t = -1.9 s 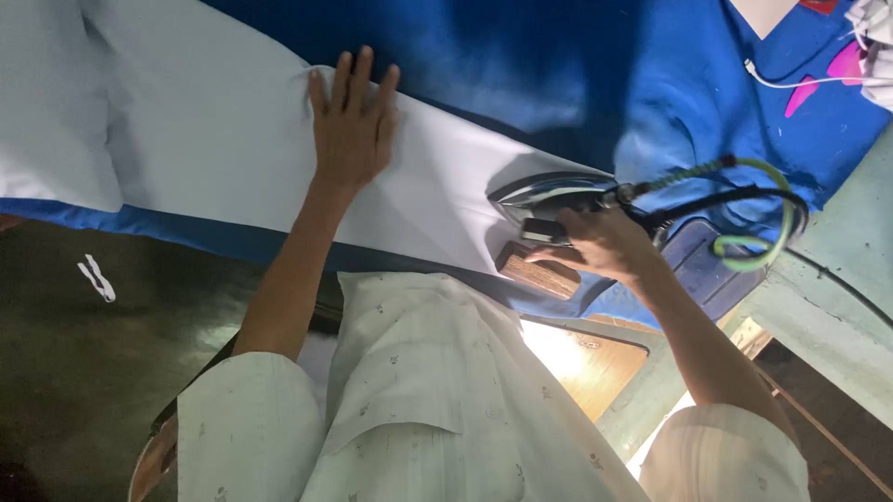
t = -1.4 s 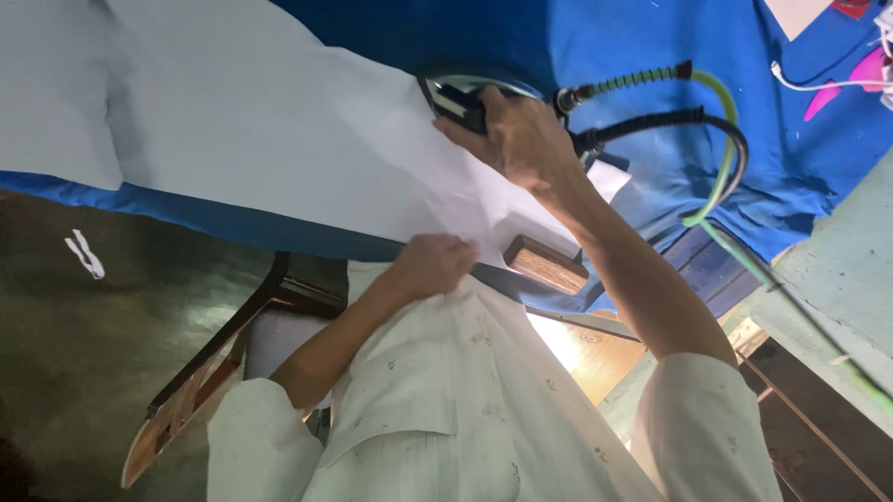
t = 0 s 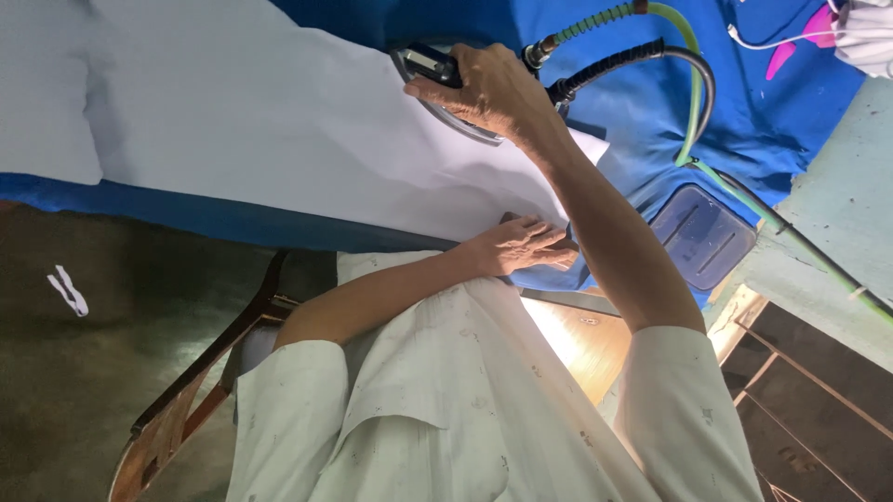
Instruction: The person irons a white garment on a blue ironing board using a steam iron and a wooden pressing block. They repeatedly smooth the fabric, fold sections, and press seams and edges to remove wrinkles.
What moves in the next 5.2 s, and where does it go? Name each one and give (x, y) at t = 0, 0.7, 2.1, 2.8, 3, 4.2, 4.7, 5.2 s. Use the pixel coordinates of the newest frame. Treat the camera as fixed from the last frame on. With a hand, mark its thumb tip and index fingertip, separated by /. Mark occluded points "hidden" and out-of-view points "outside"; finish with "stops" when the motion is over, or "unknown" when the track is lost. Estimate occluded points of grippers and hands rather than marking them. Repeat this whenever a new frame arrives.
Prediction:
steam iron: (458, 86) (576, 133) (542, 138) (552, 137) (599, 162) (557, 120) (640, 146) (653, 149)
wooden pressing block: (541, 243) (544, 243) (488, 224) (488, 224) (500, 221) (470, 136) (493, 102) (489, 103)
left hand: (542, 250)/(576, 249) (537, 253)/(577, 255) (482, 243)/(515, 226) (487, 200)/(507, 185) (512, 211)/(532, 204) (491, 161)/(516, 139) (513, 135)/(539, 98) (507, 135)/(537, 97)
right hand: (416, 95)/(474, 89) (555, 144)/(597, 114) (520, 166)/(549, 142) (527, 143)/(567, 140) (587, 156)/(616, 168) (529, 136)/(561, 134) (627, 138)/(638, 149) (642, 141)/(647, 161)

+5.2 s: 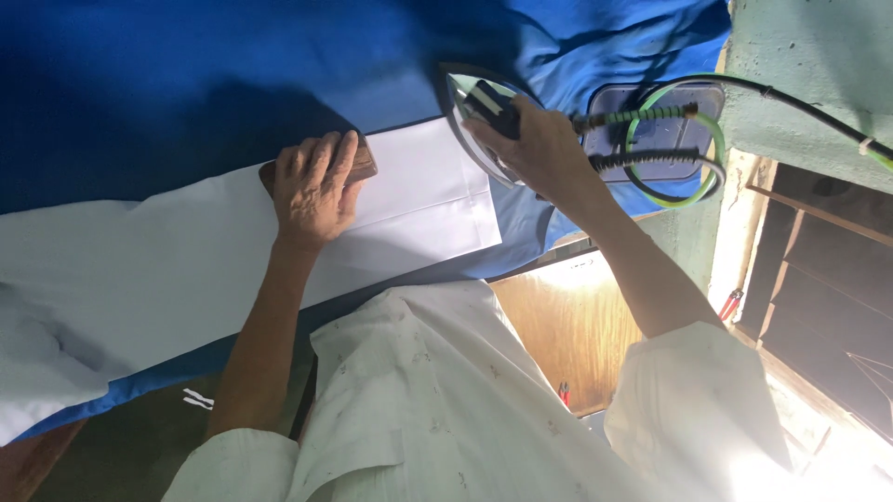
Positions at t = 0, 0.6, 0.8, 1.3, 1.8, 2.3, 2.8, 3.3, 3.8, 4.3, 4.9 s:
steam iron: (491, 120) (567, 231) (487, 243) (332, 303) (169, 361) (144, 371) (165, 363) (280, 318) (201, 311) (33, 296) outside
wooden pressing block: (318, 166) (403, 134) (270, 105) (189, 104) (189, 104) (189, 104) (189, 104) (166, 106) (160, 345) stops
white garment: (202, 265) (202, 265) (202, 265) (202, 265) (202, 265) (202, 265) (202, 265) (202, 265) (202, 265) (118, 285) (89, 301)
left hand: (359, 178)/(351, 137) (435, 149)/(452, 121) (359, 145)/(336, 108) (257, 309)/(231, 291) (36, 451)/(31, 436) outside (47, 215)/outside (184, 158)/(109, 106) (180, 363)/(157, 339) outside outside
right hand: (466, 128)/(501, 127) (567, 205)/(587, 241) (470, 247)/(510, 234) (324, 341)/(361, 300) (174, 403)/(204, 370) (161, 427)/(175, 388) (126, 438)/(158, 391) (256, 388)/(301, 349) (184, 365)/(240, 321) (13, 355)/(79, 296) outside

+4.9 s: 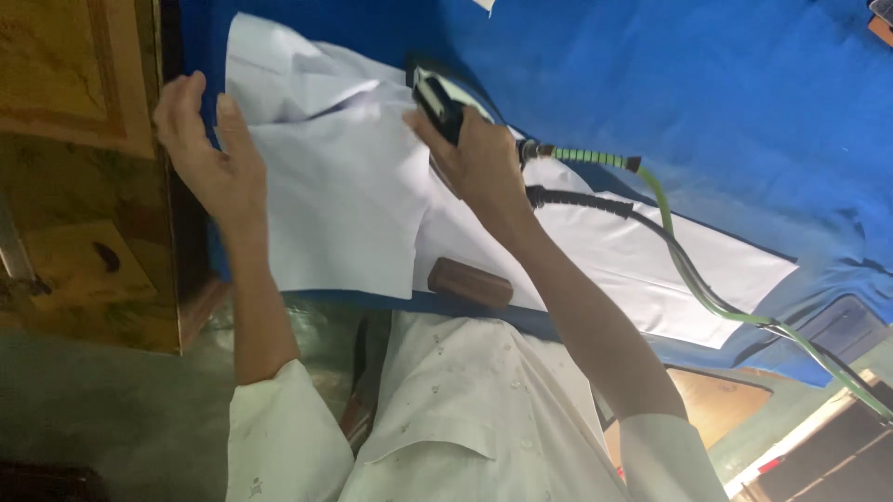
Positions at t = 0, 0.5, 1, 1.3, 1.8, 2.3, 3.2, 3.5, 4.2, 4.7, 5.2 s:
steam iron: (458, 123) (465, 178) (473, 193) (474, 190) (540, 202) (501, 171) (496, 153) (497, 158) (497, 158) (495, 160) (530, 232)
left hand: (227, 108)/(208, 79) (429, 286)/(431, 268) (593, 259)/(591, 228) (655, 264)/(655, 230) (540, 324)/(543, 307) (492, 311)/(512, 288) (489, 309)/(511, 289) stops
right hand: (412, 125)/(459, 141) (420, 171)/(465, 185) (426, 195)/(462, 198) (429, 204)/(454, 192) (505, 198)/(548, 203) (460, 196)/(500, 170) (456, 149)/(517, 150) (455, 151)/(512, 156) (453, 152)/(516, 154) (456, 153)/(514, 155) (495, 252)/(537, 233)

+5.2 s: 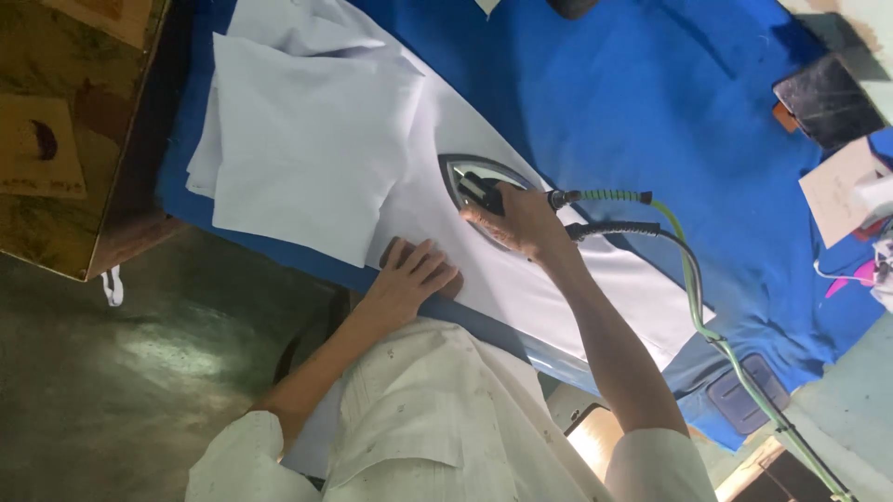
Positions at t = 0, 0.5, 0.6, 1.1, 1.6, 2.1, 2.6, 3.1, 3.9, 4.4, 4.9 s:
steam iron: (491, 198) (464, 121) (465, 118) (474, 162) (504, 122) (694, 253) (644, 338) (615, 308) (620, 300) (605, 261) (581, 222)
wooden pressing block: (421, 268) (421, 265) (422, 266) (422, 265) (440, 228) (484, 122) (503, 274) (509, 304) stops
white garment: (419, 181) (419, 181) (419, 181) (419, 181) (419, 181) (419, 181) (419, 181) (419, 181) (411, 201) stops
left hand: (435, 284)/(459, 268) (420, 281)/(453, 270) (420, 281)/(454, 269) (423, 282)/(454, 268) (440, 239)/(477, 230) (484, 144)/(530, 120) (522, 290)/(542, 272) (259, 151)/(231, 133) (224, 135)/(187, 124) (524, 218)/(550, 204) (494, 129)/(478, 87)
right hand: (456, 206)/(497, 206) (439, 95)/(473, 130) (440, 90)/(481, 126) (442, 164)/(474, 179) (477, 88)/(526, 122) (707, 218)/(696, 256) (642, 338)/(654, 358) (604, 326)/(625, 323) (612, 309)/(626, 314) (579, 290)/(605, 280) (549, 258)/(574, 236)

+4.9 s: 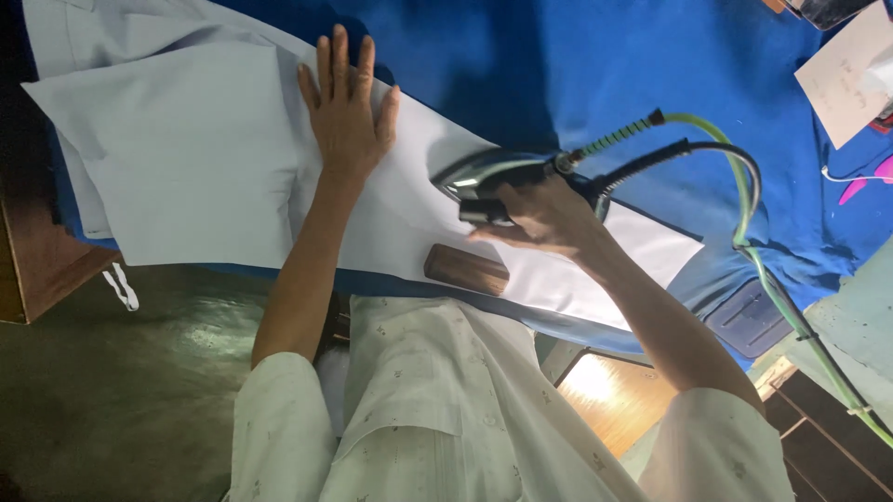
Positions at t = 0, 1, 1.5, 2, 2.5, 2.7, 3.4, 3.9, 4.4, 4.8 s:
steam iron: (505, 185) (457, 132) (469, 131) (466, 125) (459, 125) (461, 127) (461, 124) (453, 133) (501, 176) (629, 227)
wooden pressing block: (467, 269) (464, 266) (446, 271) (443, 271) (445, 273) (448, 272) (457, 262) (445, 261) (382, 172) (430, 128)
left hand: (393, 88)/(365, 40) (484, 283)/(504, 269) (485, 288)/(479, 279) (489, 298)/(494, 262) (494, 291)/(496, 266) (494, 286)/(490, 272) (494, 295)/(492, 272) (467, 281)/(478, 253) (428, 198)/(421, 152) (481, 164)/(484, 119)
right hand: (474, 233)/(501, 202) (393, 137)/(454, 134) (392, 135)/(431, 134) (385, 130)/(417, 130) (380, 131)/(411, 131) (381, 129)/(419, 133) (392, 136)/(423, 121) (399, 134)/(444, 123) (458, 196)/(498, 188) (611, 229)/(625, 232)

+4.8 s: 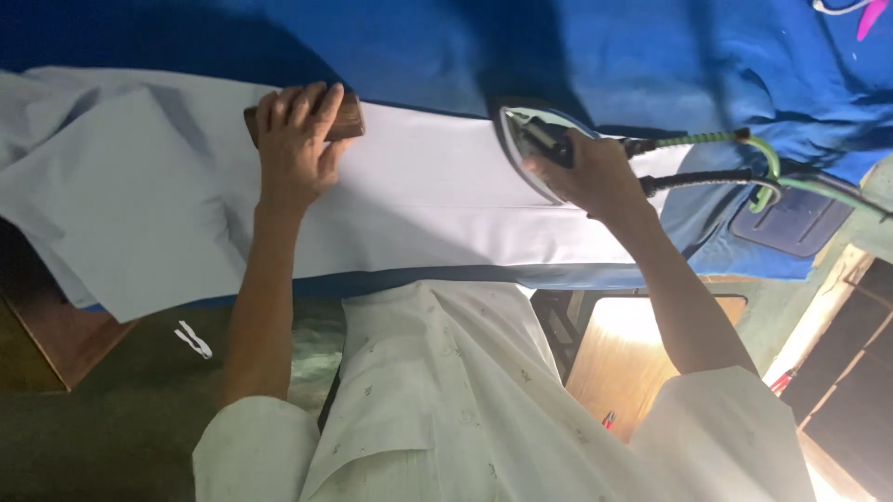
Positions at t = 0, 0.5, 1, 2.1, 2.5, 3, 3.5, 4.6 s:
steam iron: (551, 153) (506, 154) (422, 123) (653, 161) (612, 165) (436, 173) (385, 164) (360, 174)
wooden pressing block: (304, 119) (299, 115) (259, 109) (511, 137) (412, 132) (291, 136) (274, 122) (220, 154)
left hand: (352, 138)/(344, 90) (347, 139)/(340, 88) (311, 118)/(290, 74) (531, 164)/(558, 123) (454, 149)/(448, 106) (336, 143)/(308, 98) (318, 138)/(285, 91) (255, 163)/(209, 123)
right hand: (523, 162)/(556, 160) (485, 202)/(518, 172) (385, 150)/(436, 135) (625, 167)/(662, 165) (593, 211)/(634, 185) (408, 215)/(443, 185) (359, 211)/(410, 184) (329, 225)/(379, 190)

